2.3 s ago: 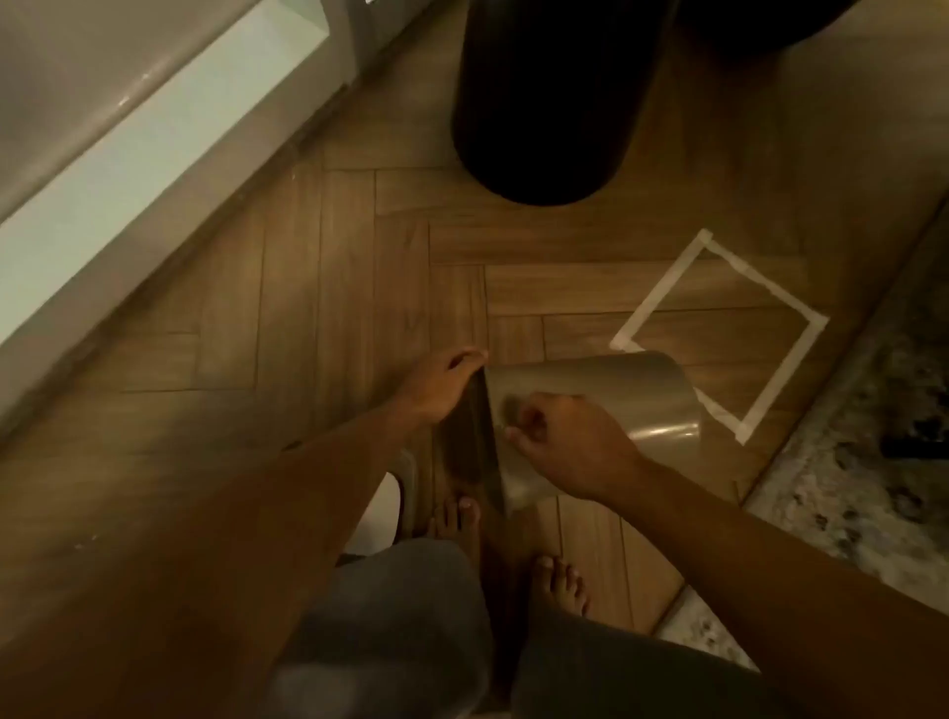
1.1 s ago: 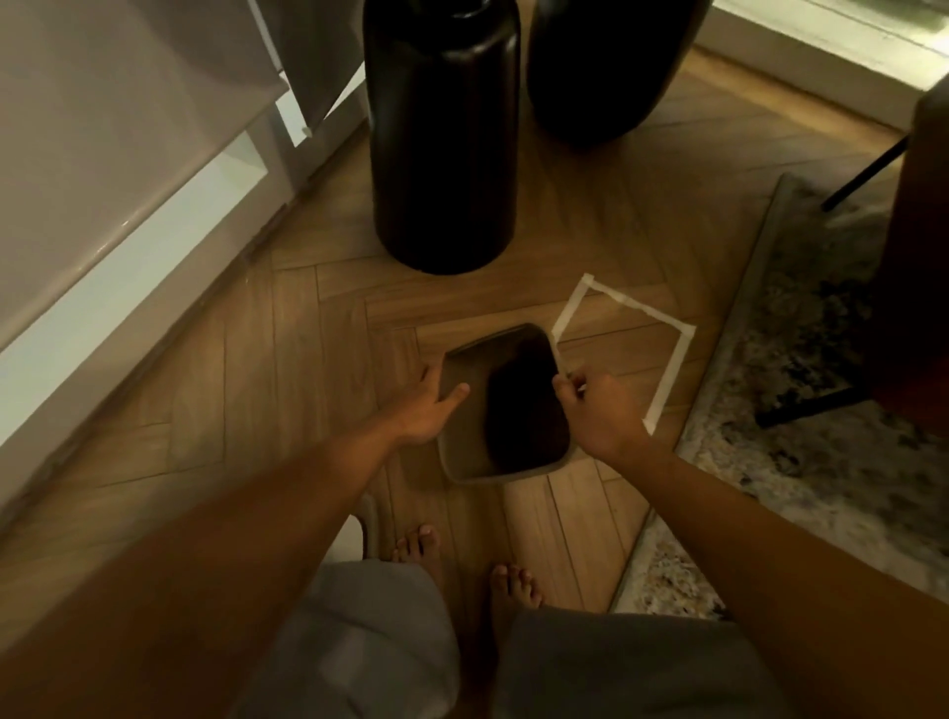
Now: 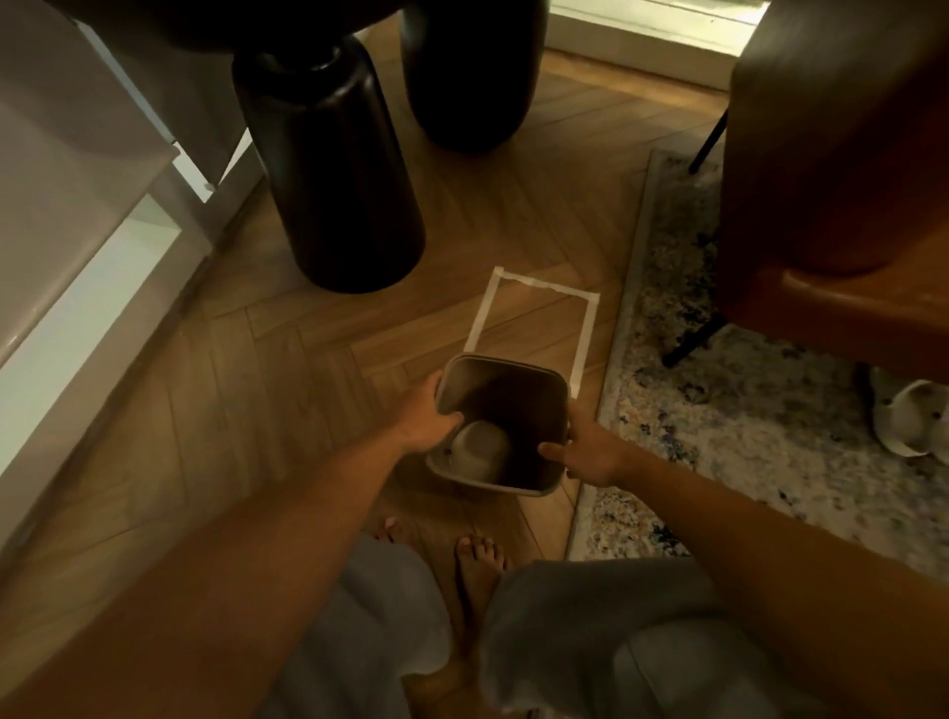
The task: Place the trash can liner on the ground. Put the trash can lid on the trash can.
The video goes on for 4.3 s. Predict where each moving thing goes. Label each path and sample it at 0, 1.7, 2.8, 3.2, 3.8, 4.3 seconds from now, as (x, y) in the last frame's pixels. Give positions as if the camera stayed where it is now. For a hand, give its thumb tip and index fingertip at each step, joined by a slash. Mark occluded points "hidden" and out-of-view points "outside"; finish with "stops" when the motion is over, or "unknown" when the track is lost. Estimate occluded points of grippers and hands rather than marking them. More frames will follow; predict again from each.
beige plastic trash can body: (501, 426) (498, 465) stops
beige trash can lid with white swing flap: (308, 555) (308, 555) (291, 375) (350, 322) (431, 260) (492, 293)
left hand: (462, 414)/(453, 373) (230, 520)/(208, 511) (227, 364)/(235, 336) (294, 321)/(281, 284) (410, 258)/(413, 257) (420, 240)/(447, 250)
right hand: (543, 448)/(548, 392) (309, 455)/(316, 435) (296, 366)/(311, 347) (388, 325)/(379, 290) (455, 319)/(487, 254) (569, 259)/(560, 262)

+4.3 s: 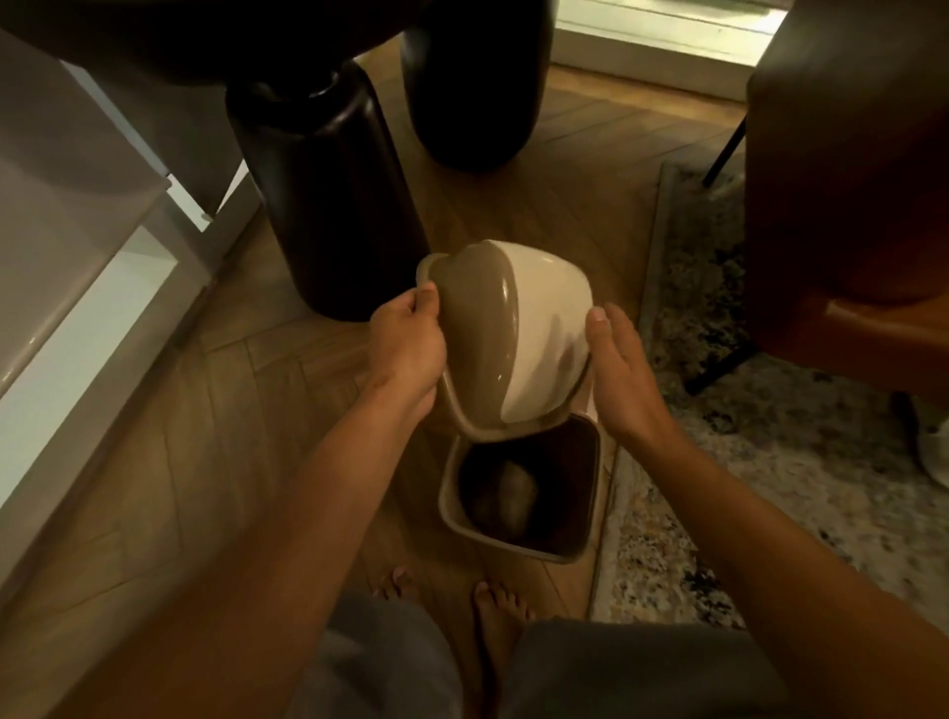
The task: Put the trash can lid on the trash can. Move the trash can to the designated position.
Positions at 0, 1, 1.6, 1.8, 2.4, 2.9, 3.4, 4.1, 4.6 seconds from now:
beige plastic trash can body: (522, 489) (522, 489) (522, 489) (522, 489) (522, 489) (522, 489) (522, 489) (522, 489) (524, 548)
beige trash can lid with white swing flap: (507, 338) (517, 400) (519, 421) (524, 430) (533, 463) (531, 467) (531, 469) (533, 467) (540, 464)
left hand: (427, 285)/(457, 295) (481, 379)/(459, 363) (483, 422)/(455, 399) (486, 425)/(462, 412) (486, 447)/(468, 422) (484, 454)/(467, 426) (483, 460)/(467, 435) (487, 457)/(465, 427) (480, 440)/(469, 417)
right hand: (597, 306)/(583, 303) (558, 372)/(559, 367) (557, 417)/(561, 396) (562, 429)/(566, 410) (571, 487)/(577, 461) (569, 494)/(596, 465) (569, 497)/(575, 477) (574, 491)/(577, 469) (554, 490)/(610, 434)

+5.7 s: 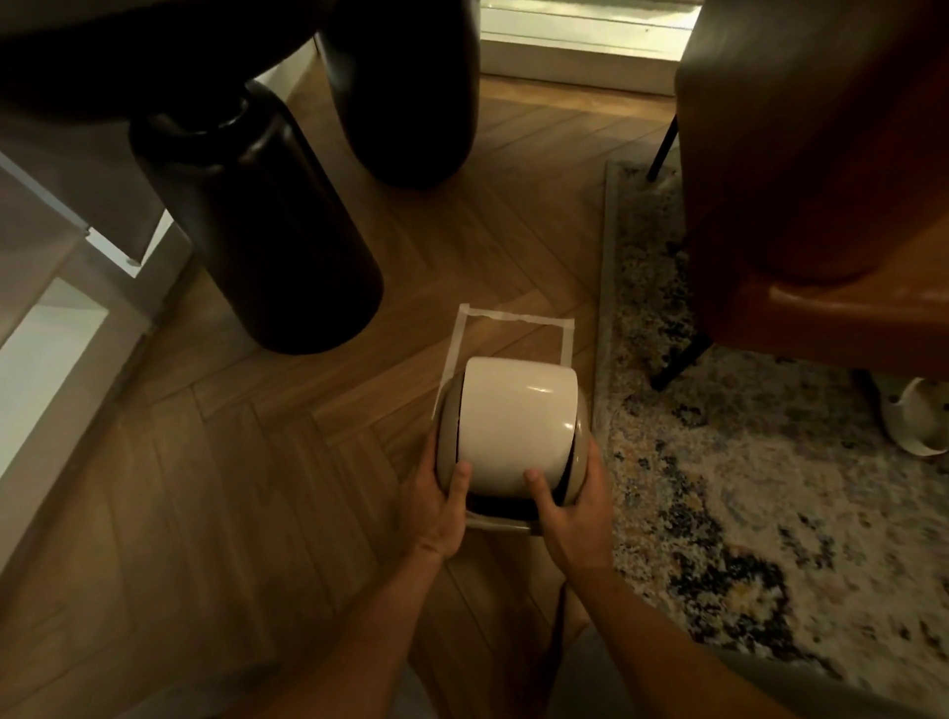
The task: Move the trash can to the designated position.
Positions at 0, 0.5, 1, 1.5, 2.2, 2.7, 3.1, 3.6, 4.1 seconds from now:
beige plastic trash can body: (504, 528) (505, 498) (510, 454) (512, 431) (514, 389) (516, 338) (512, 321) (511, 331) (510, 355)
beige trash can lid with white swing flap: (515, 437) (512, 414) (516, 374) (519, 355) (524, 314) (523, 261) (521, 241) (521, 252) (522, 276)
left hand: (466, 456)/(442, 423) (483, 432)/(443, 399) (485, 387)/(447, 359) (486, 363)/(454, 339) (512, 354)/(471, 292) (515, 298)/(474, 245) (509, 279)/(466, 233) (497, 304)/(468, 250) (494, 332)/(466, 270)
right hand: (529, 469)/(581, 427) (531, 437)/(582, 400) (536, 396)/(581, 364) (538, 376)/(583, 343) (533, 357)/(582, 299) (534, 300)/(578, 247) (529, 279)/(563, 241) (543, 310)/(562, 260) (542, 338)/(569, 280)

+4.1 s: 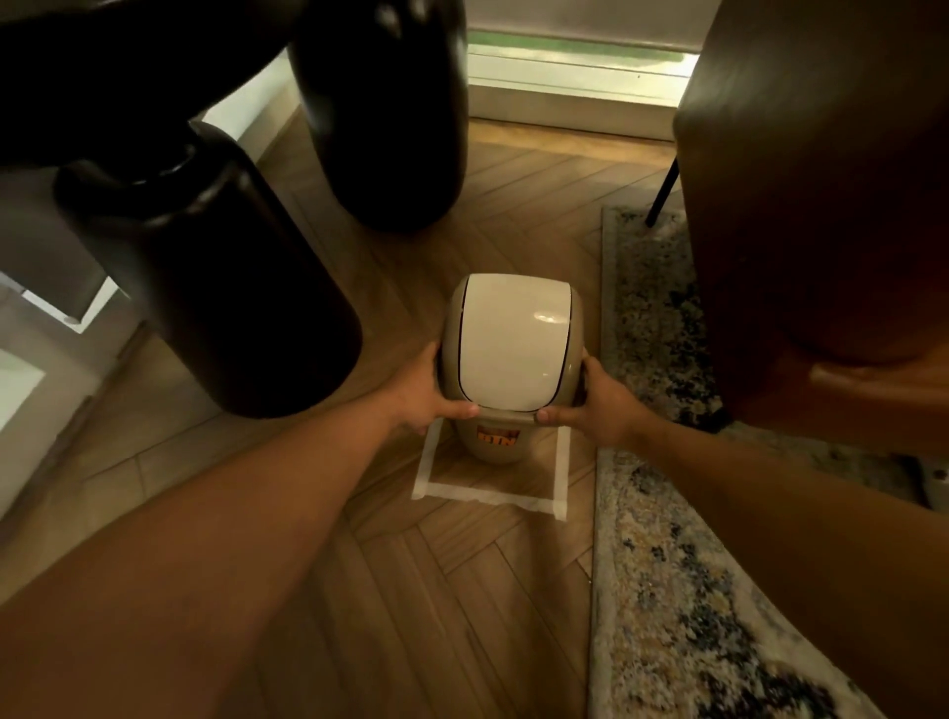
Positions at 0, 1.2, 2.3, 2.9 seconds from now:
beige plastic trash can body: (500, 437) (503, 466) (502, 445) (504, 442)
beige trash can lid with white swing flap: (513, 345) (515, 369) (516, 350) (516, 348)
left hand: (480, 412)/(448, 336) (470, 437)/(445, 328) (470, 422)/(444, 315) (477, 412)/(436, 309)
right hand: (537, 421)/(568, 347) (552, 447)/(591, 330) (556, 425)/(591, 312) (541, 416)/(593, 312)

